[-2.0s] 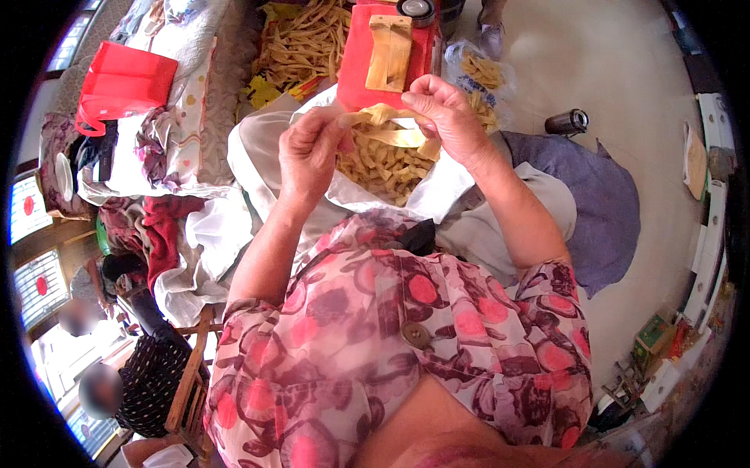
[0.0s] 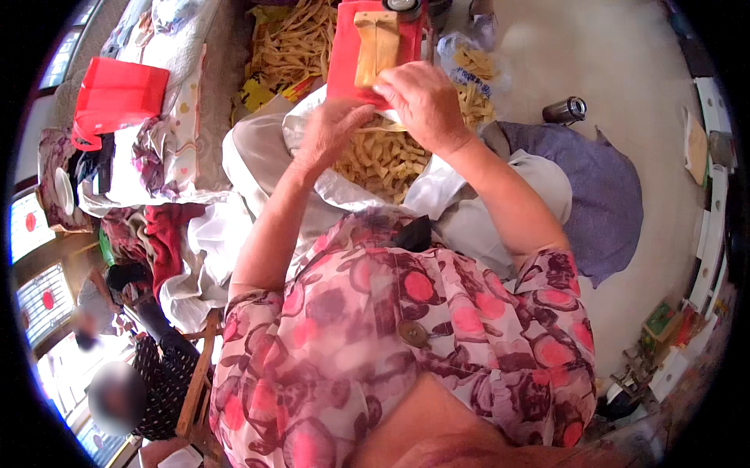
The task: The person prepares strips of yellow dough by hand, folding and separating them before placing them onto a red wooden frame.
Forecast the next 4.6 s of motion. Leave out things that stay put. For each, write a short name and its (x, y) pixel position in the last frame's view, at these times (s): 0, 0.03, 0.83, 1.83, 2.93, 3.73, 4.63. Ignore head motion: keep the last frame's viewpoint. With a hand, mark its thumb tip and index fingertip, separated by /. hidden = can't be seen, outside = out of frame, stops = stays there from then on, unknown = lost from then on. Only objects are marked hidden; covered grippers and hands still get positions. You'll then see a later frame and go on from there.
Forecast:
long yellow dough strip: (382, 124) (379, 128) (379, 123) (365, 119) (380, 154) (376, 66) (428, 117)
left hand: (361, 104)/(358, 95) (366, 115)/(373, 113) (368, 133)/(375, 120) (361, 112)/(360, 108) (361, 136)/(367, 120) (352, 65)/(358, 66) (387, 181)/(378, 176)
right hand: (380, 89)/(386, 79) (373, 102)/(378, 89) (380, 112)/(375, 105) (374, 121)/(369, 125) (371, 131)/(379, 140) (391, 64)/(396, 73) (480, 35)/(475, 47)

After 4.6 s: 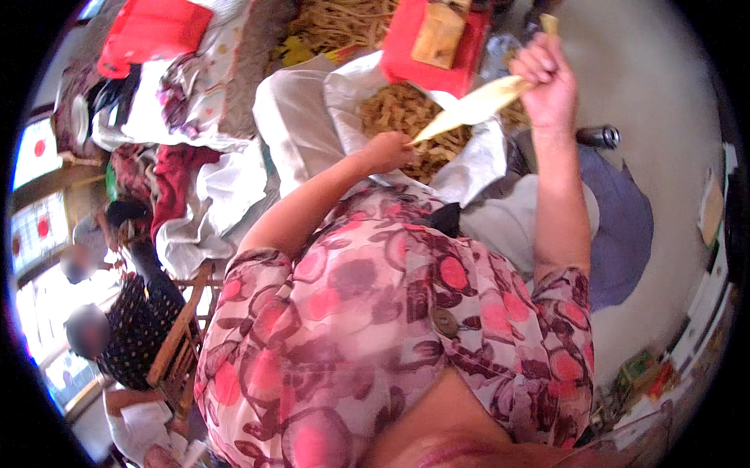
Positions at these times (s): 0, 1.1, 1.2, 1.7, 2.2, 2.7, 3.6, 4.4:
long yellow dough strip: (478, 105) (428, 88) (416, 96) (441, 100) (455, 124) (428, 88) (436, 93) (426, 127)
left hand: (418, 160)/(409, 153) (411, 86)/(437, 92) (409, 82)/(431, 86) (439, 123)/(442, 126) (426, 97)/(442, 74) (426, 93)/(431, 80) (427, 88)/(427, 84) (409, 106)/(420, 85)
right hand: (550, 41)/(544, 51) (426, 102)/(430, 93) (418, 108)/(421, 100) (445, 90)/(430, 89) (448, 83)/(437, 86) (441, 98)/(446, 85) (451, 71)/(443, 85) (420, 105)/(424, 107)

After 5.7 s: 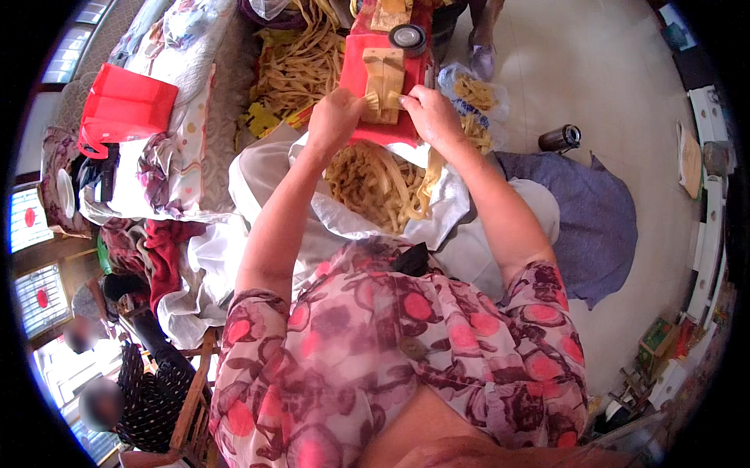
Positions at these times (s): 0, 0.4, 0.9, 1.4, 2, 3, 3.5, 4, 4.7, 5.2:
long yellow dough strip: (404, 108) (353, 172) (378, 157) (372, 180) (372, 168) (379, 157) (360, 160) (372, 101) (376, 150) (413, 129)
left hand: (360, 103)/(352, 103) (380, 176)/(393, 178) (385, 168)/(395, 172) (354, 163)/(369, 144) (361, 156)/(362, 147) (359, 156)/(354, 137) (349, 158)/(353, 143) (355, 104)/(362, 101) (372, 156)/(368, 130) (402, 207)/(407, 217)
right hand: (397, 98)/(407, 102) (367, 178)/(368, 167) (380, 144)/(375, 145) (374, 154)/(366, 162) (378, 160)/(375, 168) (386, 136)/(388, 144) (363, 169)/(374, 178) (390, 101)/(395, 109) (385, 123)/(385, 123) (491, 72)/(481, 77)

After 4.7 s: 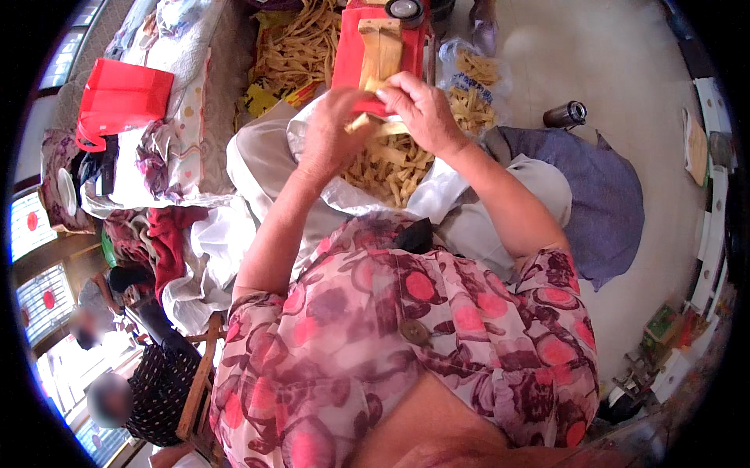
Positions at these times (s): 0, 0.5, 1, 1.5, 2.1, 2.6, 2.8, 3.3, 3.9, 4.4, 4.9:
long yellow dough strip: (377, 122) (415, 99) (346, 165) (379, 133) (380, 146) (374, 124) (371, 121) (366, 128) (394, 126) (380, 127) (370, 139)
left hand: (373, 128)/(368, 102) (405, 182)/(410, 191) (369, 136)/(398, 154) (375, 140)/(391, 141) (360, 141)/(377, 114) (363, 131)/(375, 119) (363, 131)/(371, 117) (362, 122)/(369, 122) (385, 124)/(388, 141) (374, 136)/(365, 121) (358, 141)/(362, 122)
right hand: (385, 93)/(386, 94) (496, 41)/(485, 46) (363, 160)/(361, 153) (384, 122)/(385, 129) (382, 125)/(375, 135) (378, 133)/(389, 124) (378, 125)/(379, 120) (378, 127)/(376, 134) (390, 102)/(391, 105) (384, 109)/(387, 114) (365, 149)/(378, 147)

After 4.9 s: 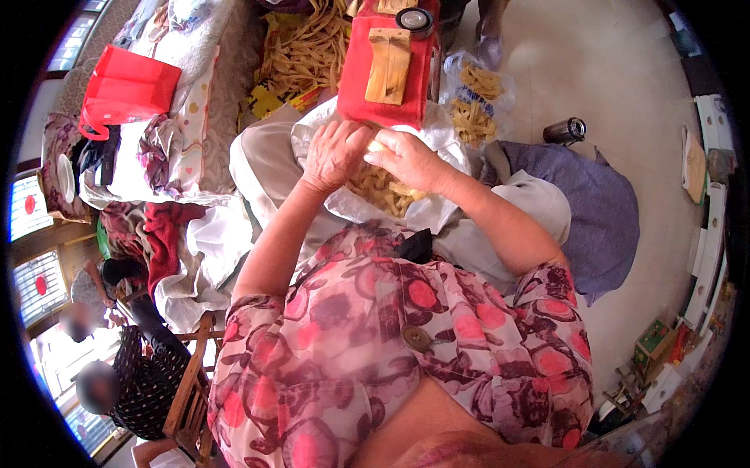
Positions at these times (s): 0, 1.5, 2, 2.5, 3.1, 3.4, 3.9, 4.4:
long yellow dough strip: (375, 146) (375, 117) (367, 153) (391, 130) (368, 133) (372, 134) (380, 118) (409, 115)
left hand: (363, 148)/(368, 129) (374, 132)/(378, 134) (370, 132)/(383, 132) (372, 149)/(378, 135) (367, 135)/(369, 122) (362, 143)/(371, 128) (374, 129)/(373, 121) (360, 131)/(358, 123)
right hand: (370, 156)/(382, 154) (387, 120)/(395, 115) (371, 162)/(374, 154) (387, 123)/(386, 124) (376, 151)/(386, 140) (381, 138)/(376, 134) (389, 123)/(395, 120) (424, 88)/(421, 97)

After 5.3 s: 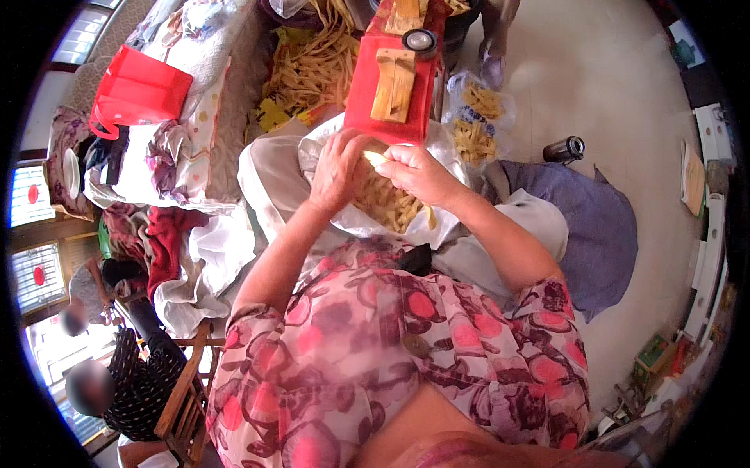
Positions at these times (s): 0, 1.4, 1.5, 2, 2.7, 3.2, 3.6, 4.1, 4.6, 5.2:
long yellow dough strip: (376, 158) (402, 167) (415, 144) (396, 139) (374, 183) (392, 164) (382, 158) (376, 152) (375, 145) (399, 137)
left hand: (364, 160)/(368, 136) (408, 179)/(402, 147) (400, 176)/(397, 156) (383, 149)/(403, 158) (372, 156)/(393, 162) (393, 178)/(400, 178) (367, 159)/(377, 135) (369, 154)/(378, 145) (365, 145)/(374, 143) (363, 148)/(364, 147)
right hand: (381, 169)/(386, 176) (397, 166)/(393, 163) (406, 148)/(406, 148) (396, 150)/(390, 140) (375, 193)/(373, 183) (393, 149)/(388, 151) (387, 145)/(385, 152) (383, 162)/(391, 150) (381, 155)/(376, 159) (422, 108)/(415, 121)

